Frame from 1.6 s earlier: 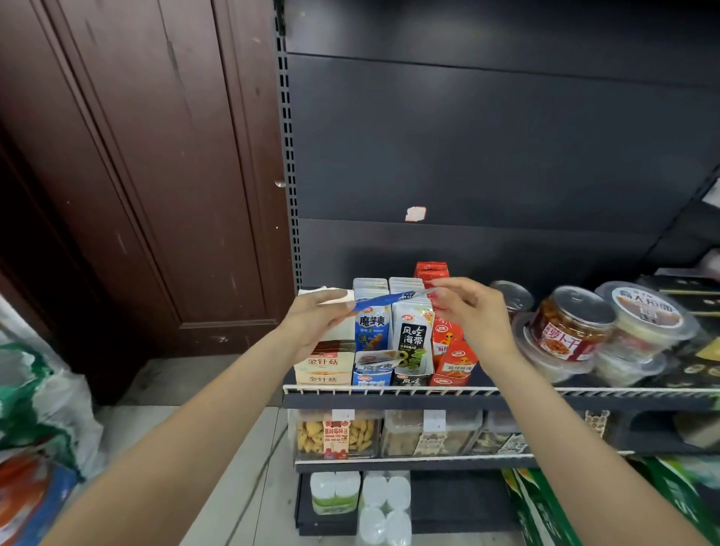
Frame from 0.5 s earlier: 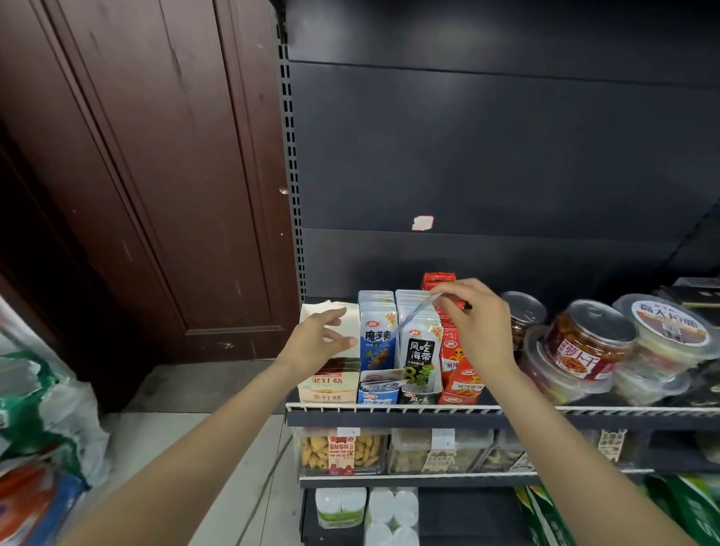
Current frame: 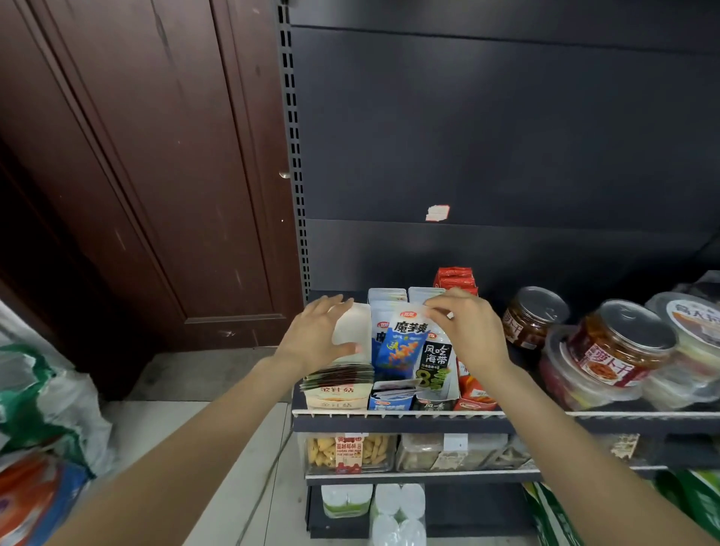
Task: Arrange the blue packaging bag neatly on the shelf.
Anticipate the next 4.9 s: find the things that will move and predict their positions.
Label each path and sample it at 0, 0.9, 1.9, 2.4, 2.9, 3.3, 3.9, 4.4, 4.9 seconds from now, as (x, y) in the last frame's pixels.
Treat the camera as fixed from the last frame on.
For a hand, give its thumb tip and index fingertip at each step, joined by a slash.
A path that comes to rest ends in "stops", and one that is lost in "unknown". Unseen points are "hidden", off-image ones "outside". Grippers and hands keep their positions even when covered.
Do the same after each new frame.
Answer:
blue konjac snack packet: (403, 341) (389, 345) (389, 359) (389, 359) (389, 359) (389, 359) (389, 359) hidden hidden
blue konjac snack packet: hidden hidden (424, 386) (435, 372) (423, 348) (417, 349) (403, 371) (381, 363) (389, 391)
left hand: (360, 342)/(351, 293) (358, 339)/(354, 296) (369, 340)/(365, 339) (368, 327)/(369, 322) (370, 335)/(363, 290) (368, 341)/(352, 295) (355, 386)/(357, 360) (343, 383)/(351, 361) (344, 382)/(349, 359)
right hand: (428, 309)/(424, 306) (403, 327)/(396, 306) (453, 311)/(443, 310) (469, 337)/(455, 329) (456, 341)/(453, 302) (463, 335)/(444, 308) (425, 329)/(423, 324) (411, 333)/(394, 322) (397, 371)/(394, 353)

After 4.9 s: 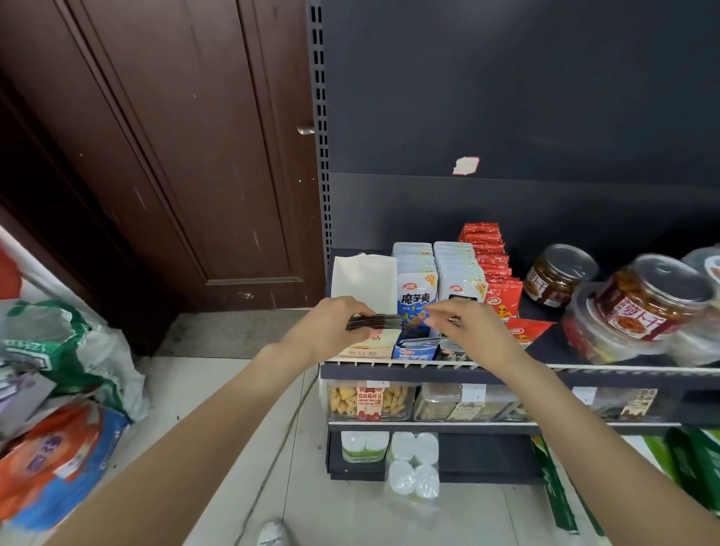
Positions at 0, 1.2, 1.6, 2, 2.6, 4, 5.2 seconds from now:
blue konjac snack packet: (419, 323) (448, 306) (449, 295) (436, 282) (435, 288) (425, 314) (424, 316)
left hand: (373, 328)/(377, 309) (393, 282)/(389, 285) (399, 288)/(400, 286) (392, 278)/(387, 271) (399, 295)/(387, 241) (382, 327)/(385, 313) (383, 328)/(385, 309)
right hand: (426, 319)/(422, 303) (476, 263)/(470, 261) (486, 278)/(485, 271) (482, 291)/(472, 289) (483, 303)/(479, 270) (443, 285)/(436, 284) (434, 322)/(427, 319)

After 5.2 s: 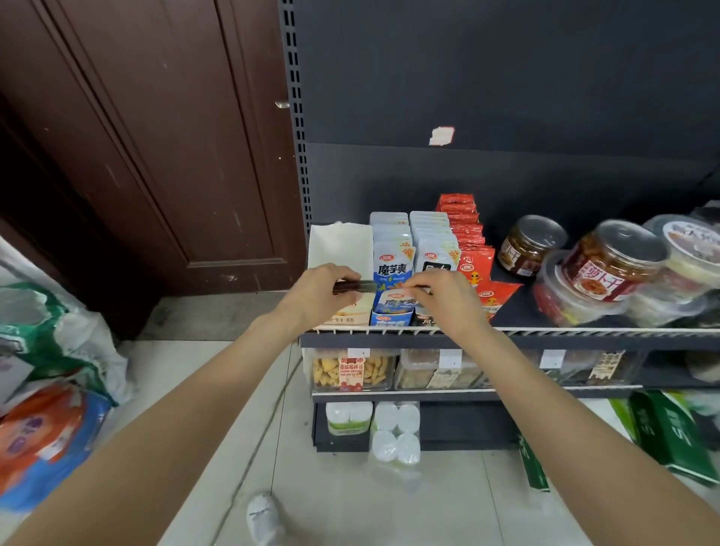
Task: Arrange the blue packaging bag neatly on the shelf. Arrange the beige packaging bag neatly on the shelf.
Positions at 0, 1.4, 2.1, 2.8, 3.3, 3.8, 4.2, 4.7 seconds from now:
blue konjac snack packet: (396, 297) (417, 245) (451, 276) (397, 281) (392, 284) (391, 282) (376, 278) (376, 278)
left hand: (357, 291)/(360, 274) (370, 260)/(361, 199) (369, 292)/(368, 257) (348, 291)/(357, 278) (348, 290)/(356, 279) (337, 295)/(338, 277) (318, 289)/(310, 262) (316, 317)/(321, 258)
right hand: (406, 285)/(401, 283) (462, 270)/(468, 220) (462, 234)/(458, 227) (410, 247)/(402, 241) (402, 261)/(393, 260) (407, 260)/(401, 239) (343, 278)/(345, 259) (345, 300)/(346, 283)

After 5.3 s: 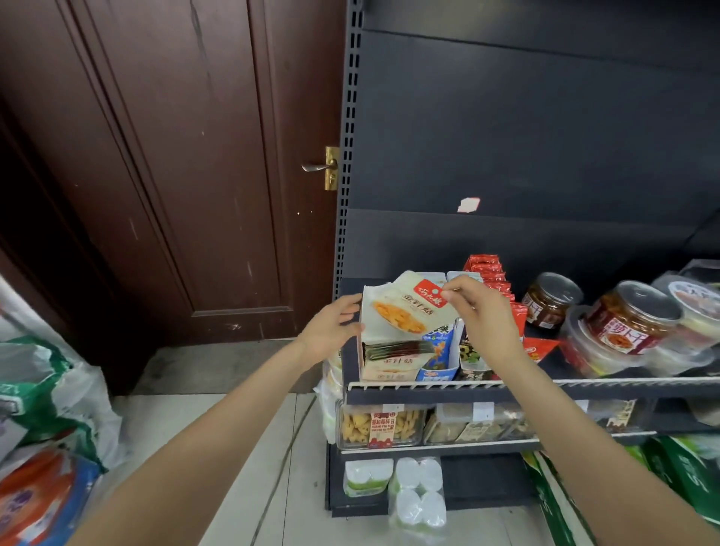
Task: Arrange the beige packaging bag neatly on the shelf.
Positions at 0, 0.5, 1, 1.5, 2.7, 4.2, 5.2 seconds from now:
beige enoki mushroom packet: (409, 306) (403, 309) (391, 305) (384, 302) (413, 289) (392, 272) (399, 282)
left hand: (364, 325)/(361, 295) (353, 300)/(350, 303) (347, 294)/(350, 297) (345, 311)/(349, 275) (357, 307)/(363, 297) (358, 295)/(365, 288) (362, 307)/(374, 279)
right hand: (444, 290)/(440, 299) (453, 299)/(447, 286) (448, 303)/(446, 302) (438, 315)/(441, 280) (429, 284)/(429, 283) (400, 284)/(398, 285) (414, 308)/(407, 299)

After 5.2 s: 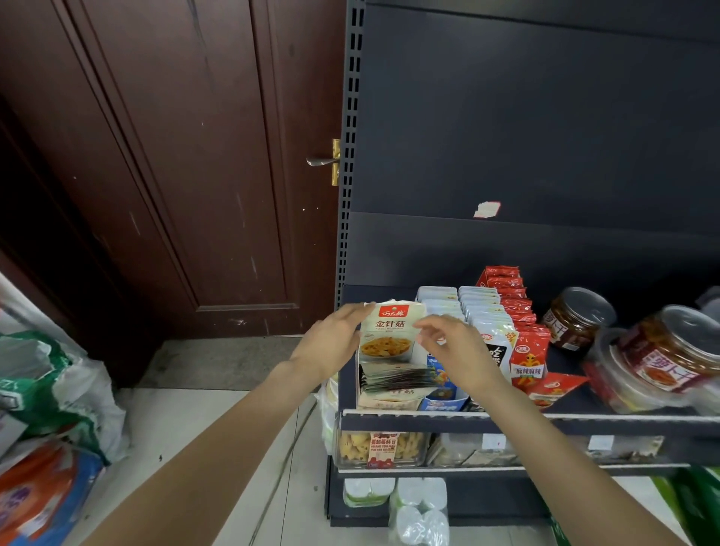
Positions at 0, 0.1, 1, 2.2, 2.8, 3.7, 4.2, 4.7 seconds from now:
beige enoki mushroom packet: (390, 333) (377, 358) stops
beige enoki mushroom packet: hidden hidden (388, 382) (392, 365) (393, 375) (413, 419) (420, 357) (385, 324)
left hand: (359, 328)/(374, 296) (354, 331)/(374, 297) (360, 350)/(369, 295) (361, 320)/(361, 310) (362, 312)/(366, 290) (364, 351)/(368, 290) (358, 325)/(362, 308) (364, 306)/(371, 309)
right hand: (418, 333)/(410, 322) (410, 357)/(404, 350) (434, 398)/(420, 382) (467, 303)/(459, 301) (461, 318)/(465, 294) (482, 326)/(468, 298) (458, 306)/(457, 302) (417, 308)/(407, 307)

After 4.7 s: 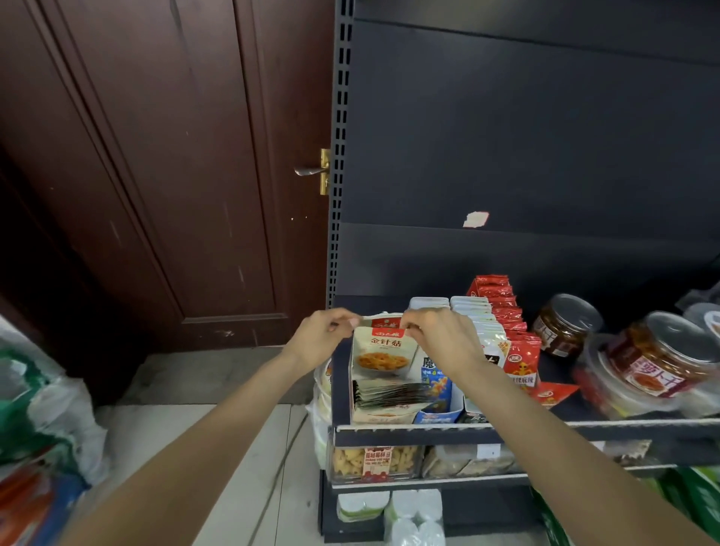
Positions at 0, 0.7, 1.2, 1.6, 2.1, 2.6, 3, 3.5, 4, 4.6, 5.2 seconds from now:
beige enoki mushroom packet: (385, 350) (377, 332) (362, 415) (362, 415) (362, 415) (362, 415) (362, 415) (362, 415) (362, 415) (362, 415) hidden
beige enoki mushroom packet: hidden hidden hidden (383, 392) (393, 366) (398, 343) (400, 329) (399, 338) (397, 345) (386, 357) (380, 347)
left hand: (356, 320)/(364, 322) (360, 330)/(363, 308) (359, 352)/(359, 315) (361, 359)/(361, 320) (360, 347)/(352, 315) (350, 325)/(352, 340) (357, 352)/(350, 297) (349, 364)/(340, 291) (351, 357)/(358, 344) (353, 343)/(355, 310) (357, 329)/(358, 299)
right hand: (410, 320)/(400, 319) (409, 322)/(402, 311) (392, 386)/(387, 375) (397, 381)/(389, 375) (430, 351)/(421, 345) (447, 334)/(438, 327) (462, 346)/(453, 322) (448, 367)/(456, 312) (448, 332)/(441, 325) (404, 335)/(393, 331) (395, 319)/(390, 307)

